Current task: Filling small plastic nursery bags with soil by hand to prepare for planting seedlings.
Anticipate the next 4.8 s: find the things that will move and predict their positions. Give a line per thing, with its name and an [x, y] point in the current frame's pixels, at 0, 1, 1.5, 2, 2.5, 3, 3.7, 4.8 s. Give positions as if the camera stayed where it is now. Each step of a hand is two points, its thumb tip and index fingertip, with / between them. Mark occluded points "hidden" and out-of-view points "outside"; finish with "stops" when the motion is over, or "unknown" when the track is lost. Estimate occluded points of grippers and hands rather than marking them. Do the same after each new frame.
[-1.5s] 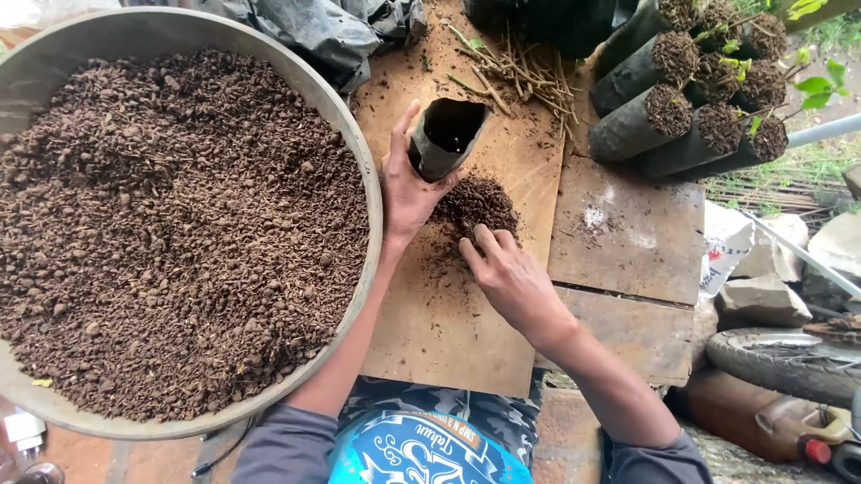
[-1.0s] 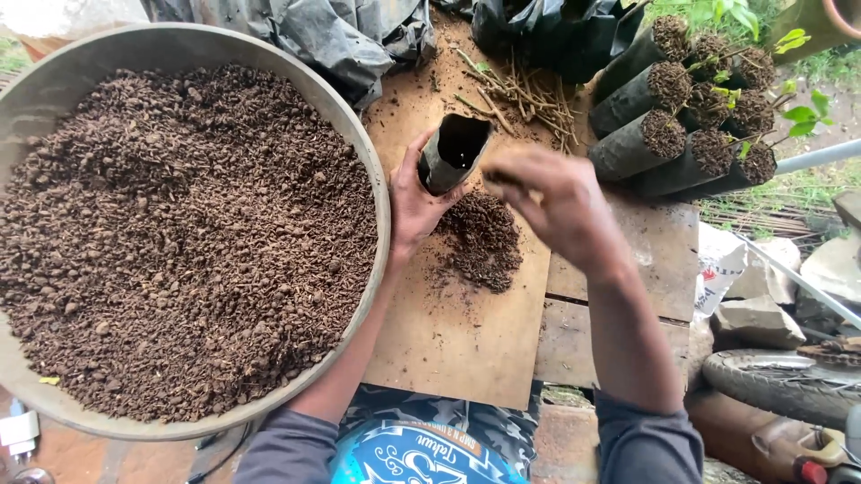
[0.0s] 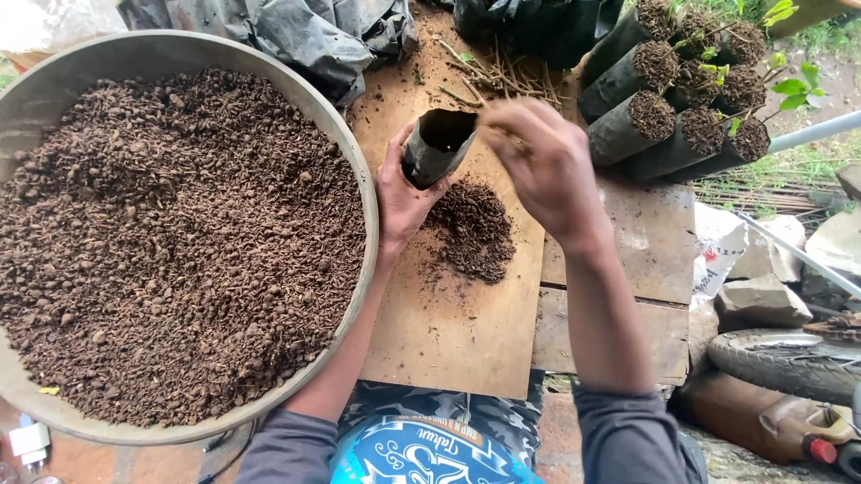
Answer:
small black plastic nursery bag: [437, 147] [437, 142] [439, 142] [435, 141] [437, 141] [431, 151] [414, 145] [437, 151]
left hand: [457, 174]/[414, 120] [462, 171]/[411, 113] [466, 172]/[414, 112] [467, 170]/[404, 108] [467, 172]/[407, 106] [458, 174]/[407, 118] [444, 179]/[389, 121] [418, 154]/[408, 122]
right hand: [483, 134]/[480, 126] [439, 277]/[441, 239] [486, 283]/[481, 231] [470, 266]/[455, 246] [476, 229]/[464, 219] [433, 138]/[421, 117] [406, 160]/[396, 151] [422, 233]/[422, 210]

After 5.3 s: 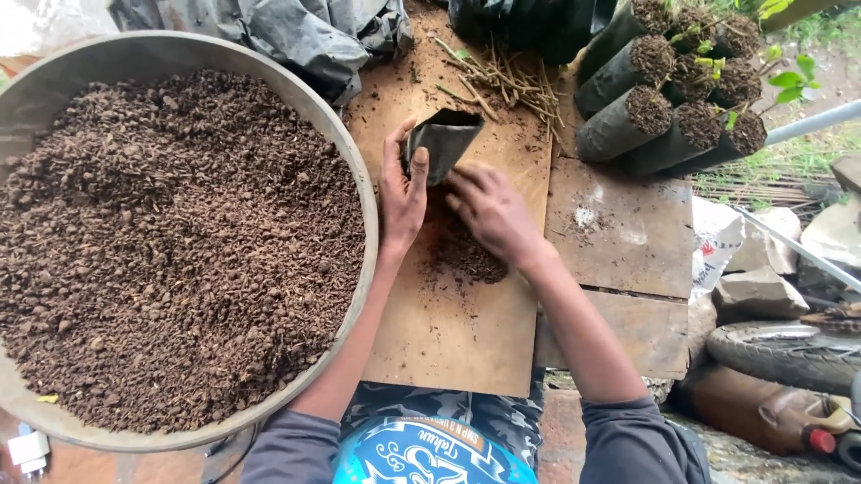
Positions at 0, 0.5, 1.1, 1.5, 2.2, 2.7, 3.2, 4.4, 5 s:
small black plastic nursery bag: [441, 144] [442, 141] [443, 135] [444, 138] [438, 164] [456, 146] [455, 136] [436, 142] [434, 141]
left hand: [424, 151]/[416, 121] [469, 173]/[400, 114] [452, 169]/[400, 112] [436, 169]/[403, 117] [447, 193]/[408, 124] [416, 171]/[389, 113] [428, 171]/[405, 110] [451, 183]/[399, 106] [444, 178]/[396, 112]
right hand: [448, 198]/[445, 180] [470, 239]/[453, 212] [470, 257]/[469, 203] [461, 153]/[468, 147] [446, 167]/[454, 162] [479, 122]/[477, 114] [450, 176]/[447, 111] [471, 161]/[468, 153] [441, 151]/[461, 143]

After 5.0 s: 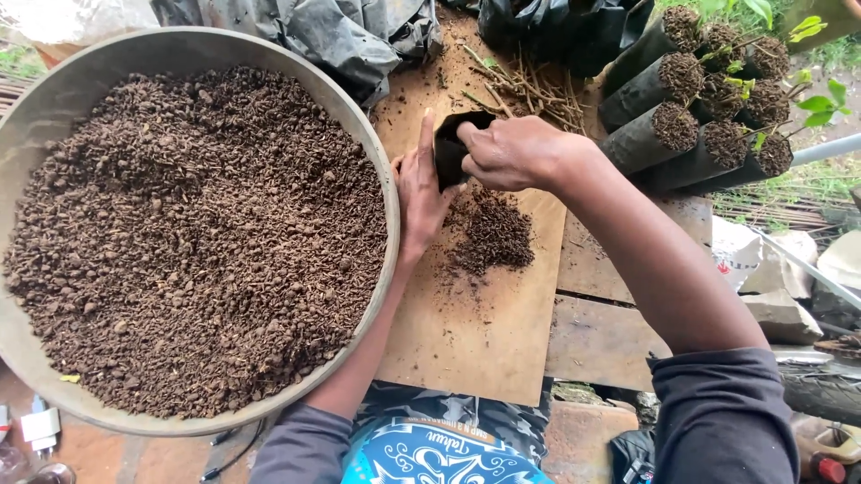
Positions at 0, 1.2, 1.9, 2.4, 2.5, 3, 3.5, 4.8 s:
left hand: [463, 185]/[422, 118] [465, 190]/[433, 117] [468, 198]/[437, 124] [477, 189]/[424, 111] [471, 193]/[426, 114] [486, 195]/[411, 108] [470, 195]/[424, 125] [477, 181]/[442, 117]
right hand: [465, 158]/[485, 152] [442, 152]/[462, 174] [434, 156]/[463, 169] [513, 161]/[507, 149] [514, 151]/[502, 131] [465, 247]/[474, 214] [474, 238]/[477, 216] [483, 157]/[472, 140]

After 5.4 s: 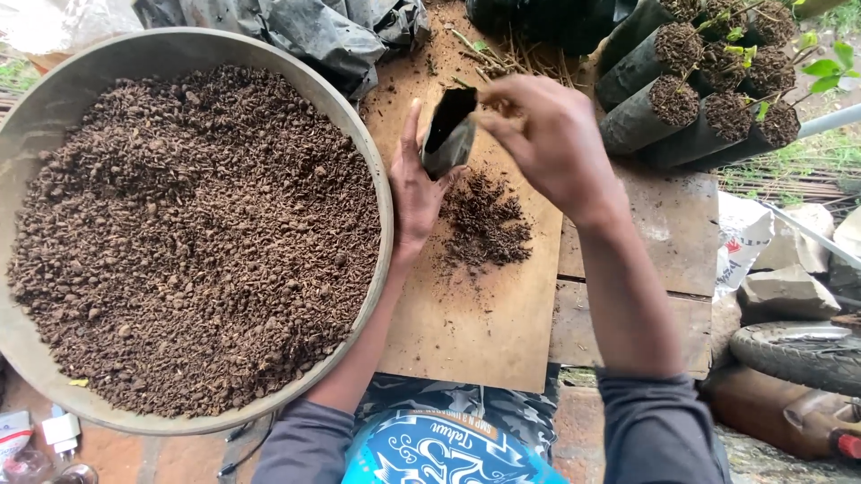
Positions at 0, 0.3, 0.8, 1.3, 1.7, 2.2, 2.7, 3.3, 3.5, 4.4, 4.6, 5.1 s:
small black plastic nursery bag: [448, 133] [444, 127] [438, 137] [461, 144] [456, 146] [460, 152] [453, 152] [451, 149] stops
left hand: [423, 137]/[411, 102] [477, 163]/[408, 97] [477, 161]/[390, 93] [468, 175]/[421, 94] [494, 184]/[431, 100] [484, 185]/[424, 111] [477, 187]/[405, 109] [474, 175]/[395, 104] [458, 179]/[407, 107] [461, 177]/[400, 106] [466, 177]/[396, 105] [468, 173]/[399, 103]
right hand: [475, 117]/[479, 98] [472, 199]/[462, 176] [452, 244]/[449, 220] [465, 225]/[467, 209] [468, 223]/[467, 219] [472, 258]/[491, 188] [462, 221]/[465, 203] [458, 213]/[466, 202] [465, 224]/[466, 189] [473, 221]/[483, 184] [482, 225]/[473, 203] [485, 209]/[468, 202]

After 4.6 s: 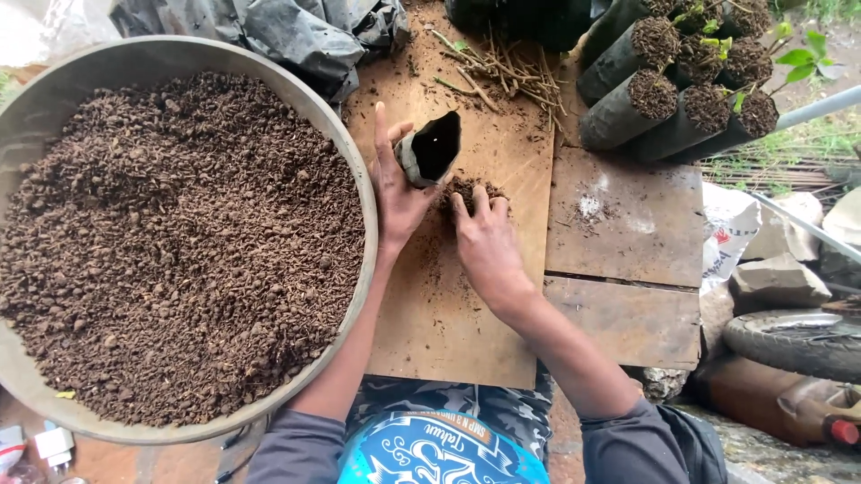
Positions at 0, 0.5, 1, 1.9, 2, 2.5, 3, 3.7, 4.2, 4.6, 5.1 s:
left hand: [450, 176]/[376, 106] [452, 173]/[379, 104] [454, 173]/[375, 101] [432, 172]/[367, 108] [426, 174]/[366, 107] [377, 169]/[371, 111] [366, 167]/[377, 108] [372, 167]/[388, 109] [377, 160]/[414, 116] [374, 159]/[417, 123] [369, 166]/[405, 119]
right hand: [468, 223]/[459, 201] [470, 208]/[453, 201] [439, 152]/[416, 142] [437, 228]/[432, 209] [420, 236]/[416, 222] [451, 248]/[456, 188] [437, 232]/[438, 209] [464, 231]/[474, 182] [446, 224]/[442, 194] [493, 212]/[501, 169] [483, 238]/[477, 189]

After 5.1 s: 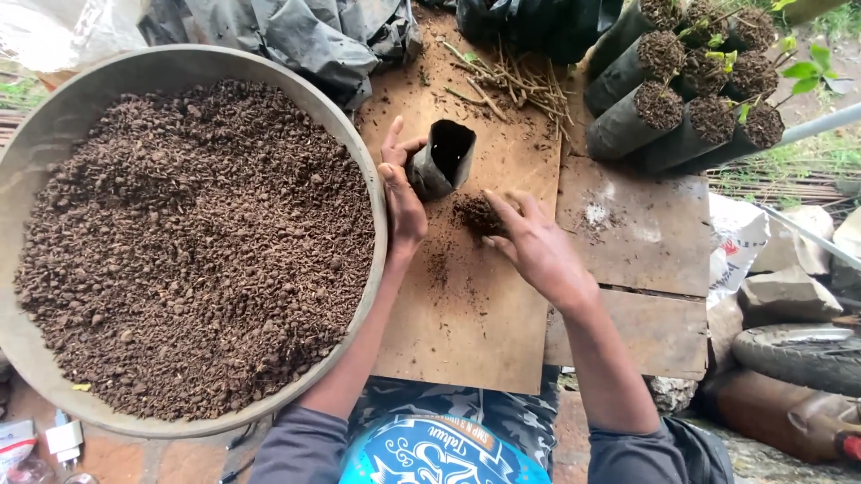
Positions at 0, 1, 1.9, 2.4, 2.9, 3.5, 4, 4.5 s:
left hand: [379, 171]/[415, 126] [380, 170]/[422, 127] [381, 168]/[402, 119] [381, 171]/[403, 120] [379, 171]/[399, 122] [381, 171]/[400, 120] [379, 172]/[401, 120] [397, 188]/[406, 129]
right hand: [489, 243]/[483, 194] [485, 188]/[469, 177] [448, 219]/[453, 196] [464, 252]/[484, 197] [491, 247]/[489, 202] [490, 243]/[460, 226] [488, 189]/[470, 175] [447, 155]/[439, 125]

